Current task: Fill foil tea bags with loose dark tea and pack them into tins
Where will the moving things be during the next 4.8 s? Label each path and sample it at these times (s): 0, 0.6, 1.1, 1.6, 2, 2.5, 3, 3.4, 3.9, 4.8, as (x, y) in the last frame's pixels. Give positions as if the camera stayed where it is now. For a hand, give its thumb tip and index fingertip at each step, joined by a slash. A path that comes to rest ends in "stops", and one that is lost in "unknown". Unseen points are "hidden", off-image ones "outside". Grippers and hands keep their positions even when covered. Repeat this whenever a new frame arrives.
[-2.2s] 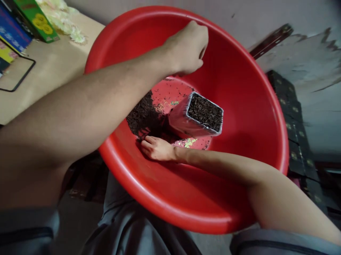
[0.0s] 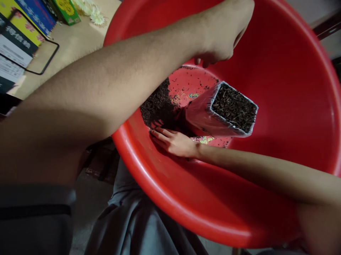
pinch of loose dark tea: (152, 128) (180, 127) (264, 90) (263, 94) (255, 98) (273, 94) (183, 116) (153, 123) (157, 135) (274, 96)
right hand: (161, 142)/(152, 138) (183, 135)/(179, 136) (274, 86)/(255, 93) (273, 93)/(255, 98) (261, 97)/(247, 103) (280, 91)/(267, 100) (247, 115)/(233, 114) (163, 140)/(155, 134) (157, 140)/(161, 142) (279, 96)/(264, 97)

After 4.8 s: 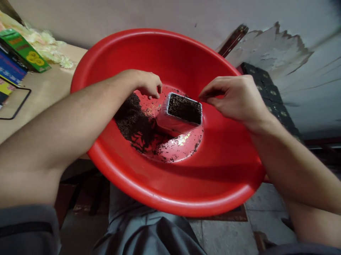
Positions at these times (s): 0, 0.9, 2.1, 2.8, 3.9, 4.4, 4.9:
pinch of loose dark tea: (202, 98) (201, 99) (143, 146) (203, 100) (197, 100) (144, 143) (149, 145)
left hand: (156, 101)/(161, 96) (156, 102)/(160, 96) (160, 108)/(160, 100) (156, 107)/(156, 101) (160, 106)/(159, 97) unknown
right hand: (204, 98)/(197, 100) (209, 96)/(198, 102) (146, 150)/(148, 152) (204, 98)/(195, 102) (197, 99)/(192, 98) (155, 151)/(146, 149) (150, 152)/(155, 152)

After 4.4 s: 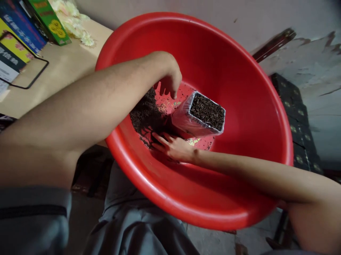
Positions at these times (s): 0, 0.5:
right hand: (162, 148)/(153, 144) (157, 148)/(161, 149)

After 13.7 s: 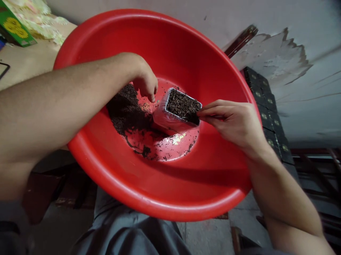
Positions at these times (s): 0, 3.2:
pinch of loose dark tea: (199, 115) (172, 102)
left hand: (162, 101)/(163, 92) (155, 109)/(155, 99)
right hand: (201, 114)/(195, 118) (181, 98)/(169, 102)

